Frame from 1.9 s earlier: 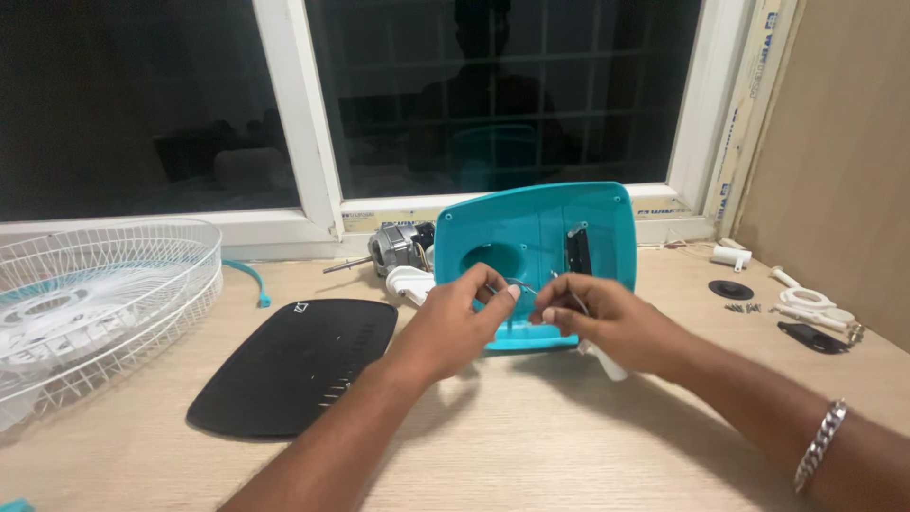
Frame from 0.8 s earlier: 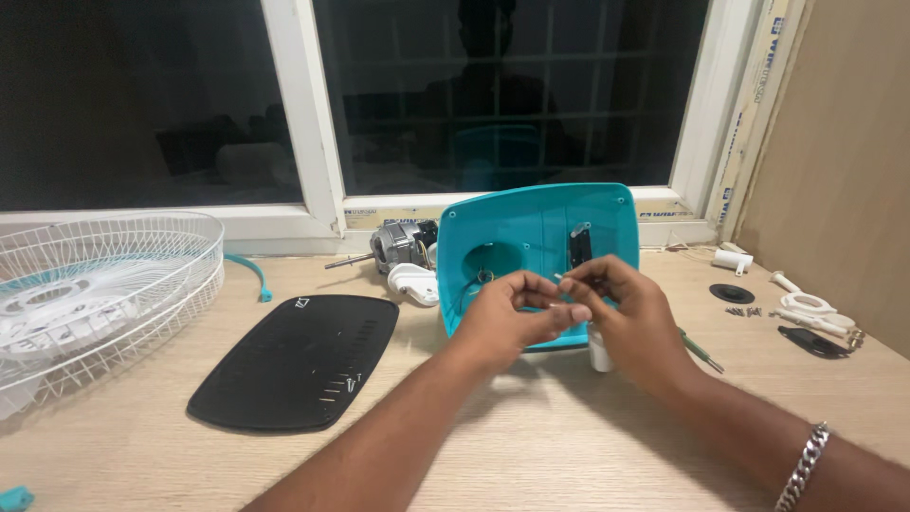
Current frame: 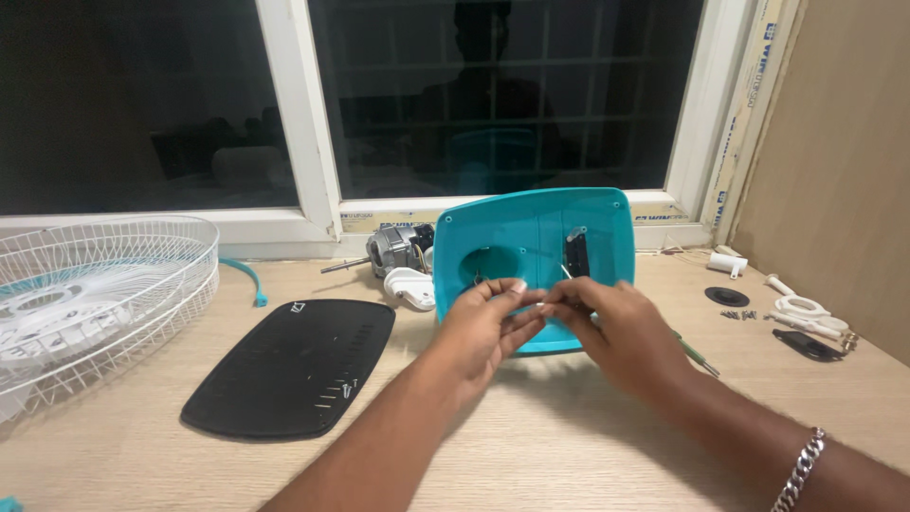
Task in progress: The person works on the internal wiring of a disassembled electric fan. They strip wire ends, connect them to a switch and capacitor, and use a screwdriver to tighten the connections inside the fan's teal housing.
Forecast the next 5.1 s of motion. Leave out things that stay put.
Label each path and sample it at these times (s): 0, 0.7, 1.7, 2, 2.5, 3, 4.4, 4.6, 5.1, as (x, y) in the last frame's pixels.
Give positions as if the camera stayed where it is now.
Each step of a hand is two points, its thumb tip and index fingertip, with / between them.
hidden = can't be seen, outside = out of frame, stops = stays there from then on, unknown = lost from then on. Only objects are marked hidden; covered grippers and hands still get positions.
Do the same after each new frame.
white cylindrical capacitor: hidden hidden hidden hidden (632, 391) hidden hidden hidden (580, 291)
left hand: (520, 283)/(525, 289) (526, 299)/(539, 322) (492, 294)/(512, 323) (530, 305)/(543, 336) (532, 327)/(524, 327) (514, 296)/(536, 335) (526, 293)/(537, 323) (531, 299)/(543, 326) (498, 249)/(521, 276)
right hand: (558, 313)/(555, 299) (559, 319)/(560, 305) (568, 315)/(565, 305) (563, 325)/(559, 313) (551, 337)/(551, 337) (561, 322)/(555, 306) (558, 304)/(555, 294) (554, 305)/(547, 288) (543, 261)/(540, 253)

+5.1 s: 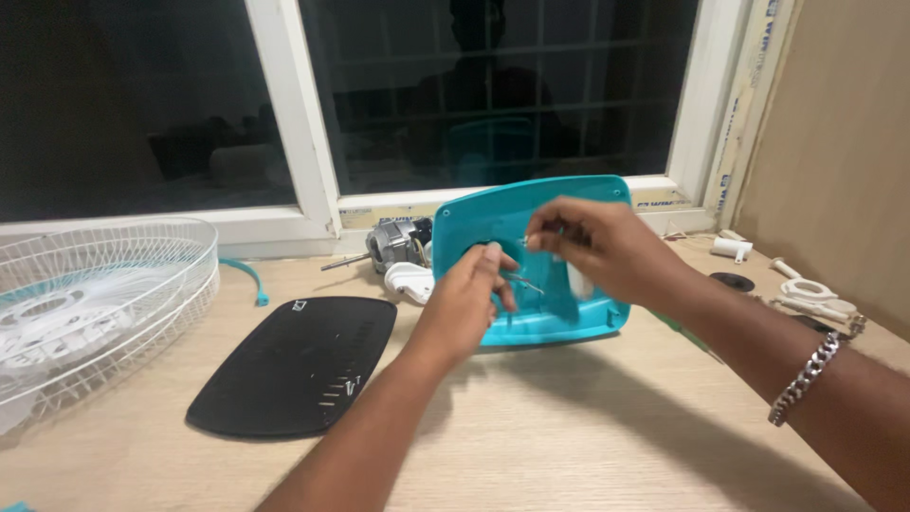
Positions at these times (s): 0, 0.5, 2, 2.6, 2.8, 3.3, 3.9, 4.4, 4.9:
white cylindrical capacitor: (580, 280) hidden (600, 332) (592, 331) (589, 331) (583, 330) (583, 331) (583, 331) hidden
thin colored motor wires: (515, 279) (493, 279) (521, 283) (490, 275) (496, 273) (524, 279) (488, 274) (521, 280) (499, 275)
left hand: (496, 240)/(521, 267) (509, 266)/(521, 295) (524, 289)/(514, 296) (512, 273)/(536, 307) (524, 279)/(538, 301) (512, 278)/(506, 295) (525, 281)/(538, 303) (510, 279)/(508, 304) (521, 296)/(530, 315)
right hand: (542, 252)/(539, 244) (541, 281)/(535, 270) (542, 298)/(543, 290) (554, 277)/(548, 266) (553, 281)/(547, 270) (541, 295)/(536, 279) (550, 295)/(542, 275) (539, 296)/(532, 288) (549, 295)/(541, 283)

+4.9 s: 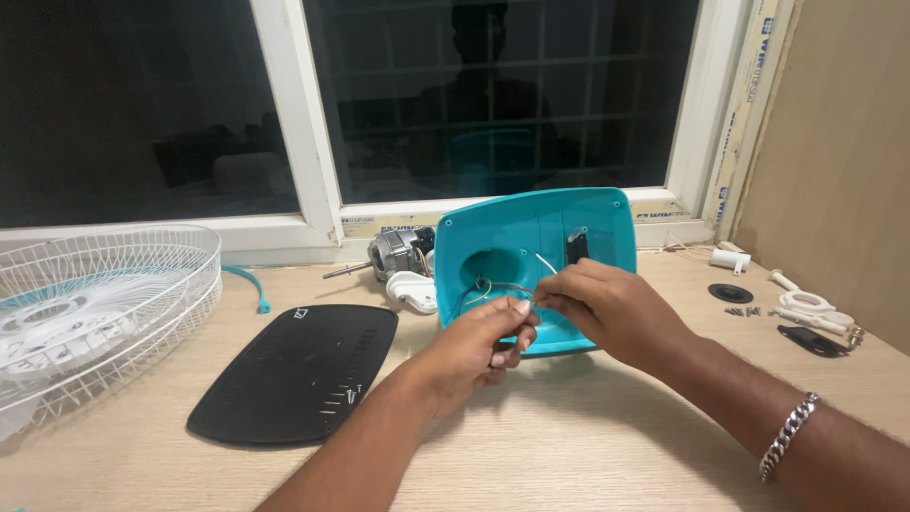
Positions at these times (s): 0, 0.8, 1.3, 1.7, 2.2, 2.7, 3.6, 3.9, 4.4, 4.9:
thin colored motor wires: (500, 286) (496, 286) (514, 287) (522, 288) (501, 286) (496, 283) (518, 293) (522, 292) (486, 290) (482, 284)
left hand: (522, 307)/(531, 326) (506, 293)/(526, 321) (525, 306)/(516, 318) (507, 293)/(509, 310) (516, 304)/(529, 332) (523, 317)/(503, 324) (515, 299)/(516, 312) (518, 295)/(508, 293) (503, 283)/(528, 326) (529, 293)/(534, 313)
right hand: (550, 306)/(541, 294) (549, 303)/(538, 290) (541, 318)/(542, 308) (541, 304)/(538, 298) (547, 308)/(537, 295) (532, 315)/(523, 313) (541, 310)/(539, 304) (530, 295)/(535, 320) (538, 300)/(531, 287) (543, 310)/(534, 292)

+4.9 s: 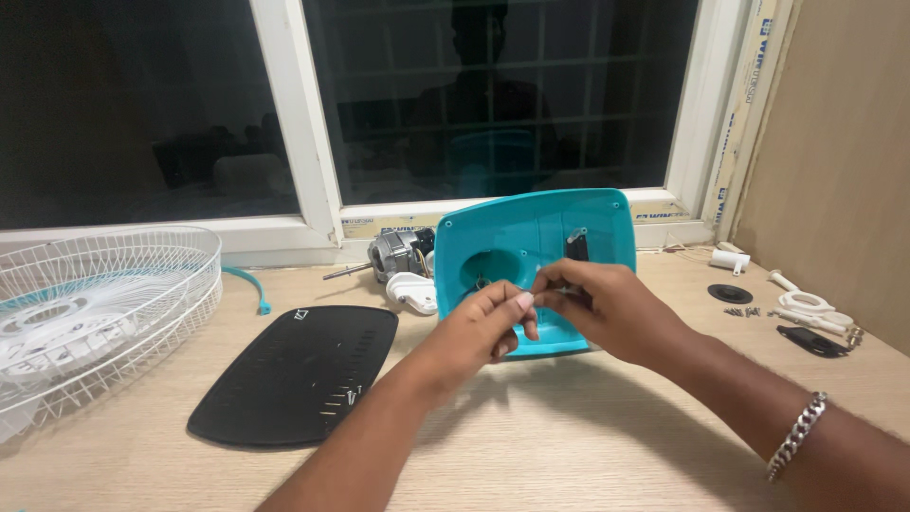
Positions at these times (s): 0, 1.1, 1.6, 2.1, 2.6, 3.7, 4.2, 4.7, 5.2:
white cylindrical capacitor: hidden (533, 328) (501, 369) (507, 375) stops
black switch block with white buttons: (577, 249) (577, 249) (577, 249) (577, 249) (599, 255) (591, 256) (590, 256) (589, 255) (590, 269)
thin colored motor wires: (485, 283) (539, 295) stops
left hand: (531, 292)/(537, 312) (568, 347)/(536, 324) (515, 403)/(503, 362) (548, 258)/(553, 191) (546, 262)/(593, 178) (544, 260)/(584, 177) (563, 252)/(568, 179) (558, 246)/(557, 192) (559, 244)/(581, 190)
right hand: (545, 309)/(536, 291) (638, 204)/(622, 217) (616, 276)/(623, 275) (563, 293)/(602, 262) (572, 276)/(603, 271) (566, 271)/(601, 264) (574, 271)/(601, 271) (563, 275)/(602, 270) (580, 266)/(594, 257)

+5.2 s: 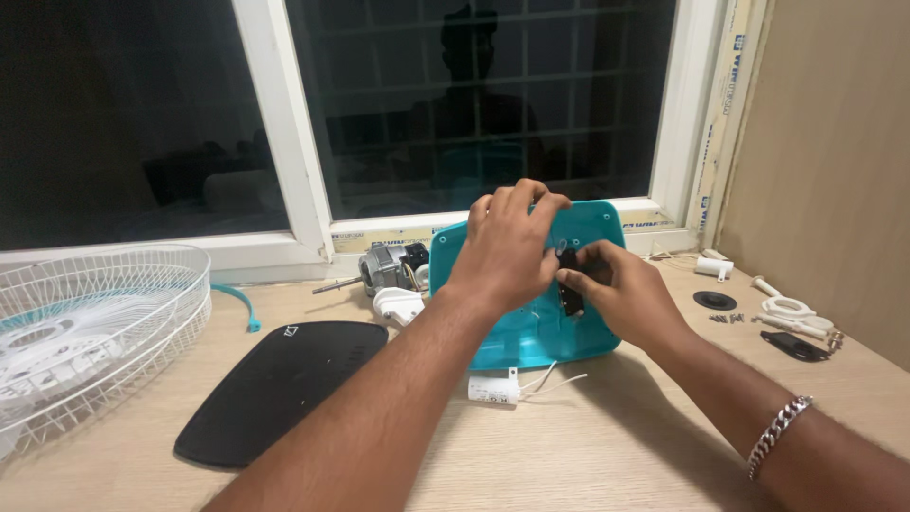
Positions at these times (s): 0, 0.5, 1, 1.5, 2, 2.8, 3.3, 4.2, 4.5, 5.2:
white cylindrical capacitor: (493, 390) (493, 390) (493, 390) (493, 390) (493, 390) (500, 381) (590, 294) (719, 353) hidden hidden
black switch block with white buttons: (570, 282) (565, 276) (562, 274) (584, 271) (605, 259) (596, 366) (585, 370) (598, 372) (585, 335) (510, 288)
green-handled screwdriver: (655, 335) (655, 335) (655, 335) (655, 335) (655, 335) (655, 335) (655, 335) (655, 335) (666, 333) (613, 300)
left hand: (542, 256)/(561, 203) (544, 280)/(543, 249) (542, 279)/(544, 252) (542, 285)/(545, 245) (533, 274)/(536, 270) (507, 406)/(515, 352) (597, 308)/(558, 267) (592, 396)/(599, 339) (596, 372)/(590, 312) (510, 291)/(503, 286)
right hand: (563, 277)/(577, 268) (567, 272)/(582, 262) (575, 298)/(571, 281) (569, 295)/(592, 268) (576, 282)/(589, 247) (591, 396)/(610, 349) (599, 304)/(587, 303) (670, 329)/(705, 325) (653, 343)/(666, 330) (616, 273)/(580, 293)

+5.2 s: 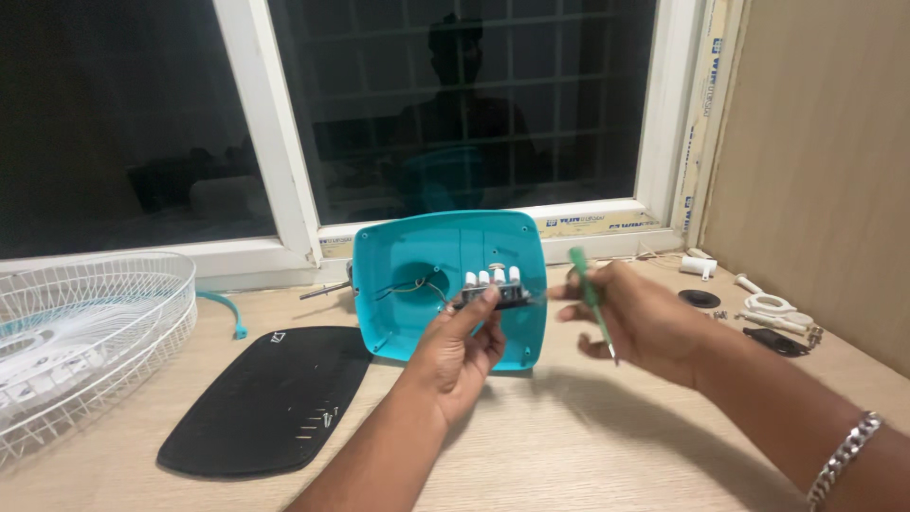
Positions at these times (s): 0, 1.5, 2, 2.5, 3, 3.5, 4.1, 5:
black switch block with white buttons: (493, 290) (506, 292) (524, 298) (533, 301) (527, 307) (504, 311) (510, 318) (497, 306)
green-handled screwdriver: (591, 300) (589, 303) (580, 304) (593, 300) (592, 302) (642, 267) (601, 277) (617, 261)
left hand: (493, 293)/(487, 288) (497, 300)/(484, 278) (517, 310)/(508, 282) (483, 302)/(506, 290) (529, 352)/(514, 280) (517, 330)/(512, 300) (531, 332)/(522, 312) (524, 325)/(507, 316)
right hand: (598, 272)/(564, 293) (552, 315)/(552, 301) (542, 325)/(537, 303) (554, 321)/(544, 296) (553, 322)/(540, 291) (655, 240)/(627, 262) (596, 271)/(590, 273) (612, 251)/(602, 256)

